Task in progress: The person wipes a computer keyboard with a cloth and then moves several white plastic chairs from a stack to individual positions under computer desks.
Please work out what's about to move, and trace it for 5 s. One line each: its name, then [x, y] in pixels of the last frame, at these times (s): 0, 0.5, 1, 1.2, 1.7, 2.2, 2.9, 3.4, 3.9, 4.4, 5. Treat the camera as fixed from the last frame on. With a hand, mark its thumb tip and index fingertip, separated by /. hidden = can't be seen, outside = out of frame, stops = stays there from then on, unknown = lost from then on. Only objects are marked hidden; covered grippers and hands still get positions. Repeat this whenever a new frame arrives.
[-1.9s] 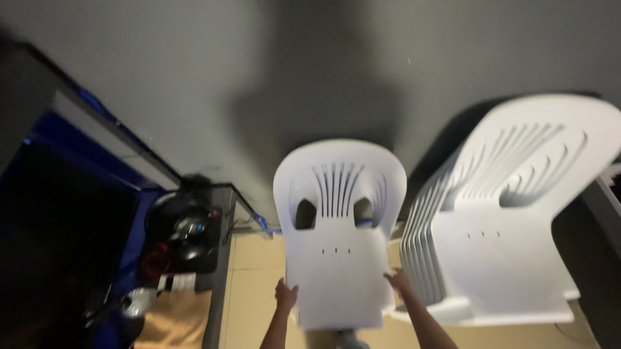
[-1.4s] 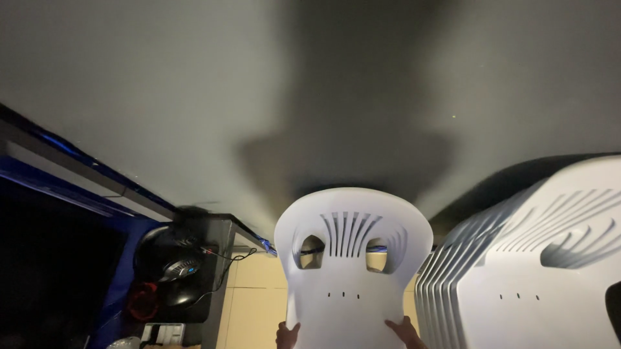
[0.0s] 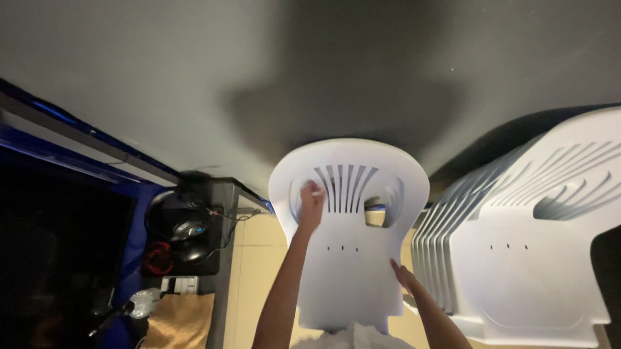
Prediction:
white plastic chair: [347, 235] [346, 231] [345, 226] [349, 227] [349, 231] [355, 263] outside outside outside outside outside
left hand: [323, 193]/[315, 184] [312, 172]/[305, 171] [297, 166]/[304, 167] [301, 170]/[306, 168] [297, 172]/[303, 171] [282, 209]/[296, 198] outside outside outside outside outside
right hand: [391, 258]/[400, 266] [391, 255]/[399, 262] [376, 259]/[389, 262] [369, 221]/[371, 215] [380, 173]/[376, 176] [400, 206]/[393, 200] outside outside outside outside unknown

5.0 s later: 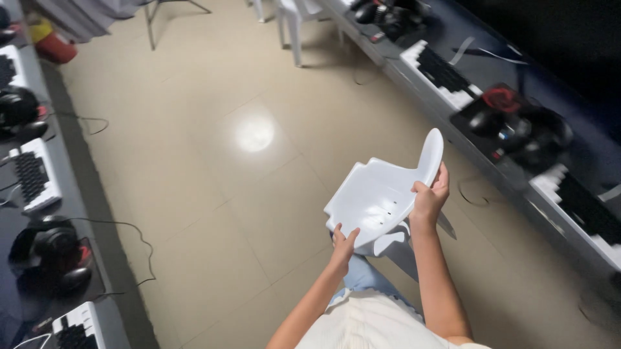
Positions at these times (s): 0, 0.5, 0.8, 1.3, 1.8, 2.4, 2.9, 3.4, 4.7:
white plastic chair: [383, 206] [311, 122] [290, 89] [289, 48] [314, 36] [328, 32] [319, 28] [325, 21] [325, 21]
left hand: [358, 230]/[338, 224] [307, 140]/[313, 144] [283, 103]/[290, 105] [271, 55]/[278, 61] [291, 26]/[295, 35] [309, 14]/[313, 25] [298, 14]/[301, 24] [310, 8]/[314, 17] [327, 37]/[330, 53]
right hand: [415, 187]/[431, 158] [333, 106]/[351, 86] [319, 89]/[338, 76] [339, 60]/[343, 63] [343, 78]/[342, 81] [340, 62]/[344, 64] [338, 60]/[337, 63] [345, 53]/[340, 57] [350, 59]/[361, 63]

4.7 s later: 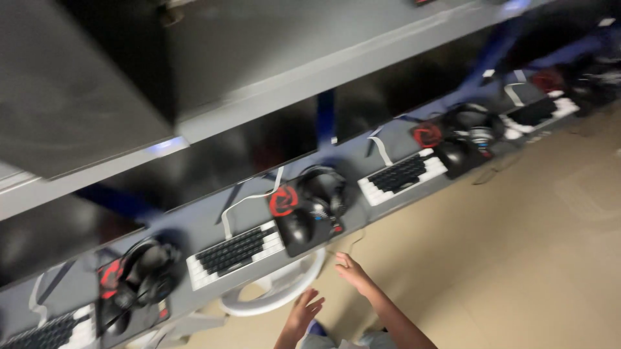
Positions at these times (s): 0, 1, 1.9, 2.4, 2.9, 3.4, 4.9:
left hand: [305, 290]/[313, 289] [588, 238]/[581, 242] outside outside outside outside outside
right hand: [337, 266]/[338, 253] outside outside outside outside outside outside

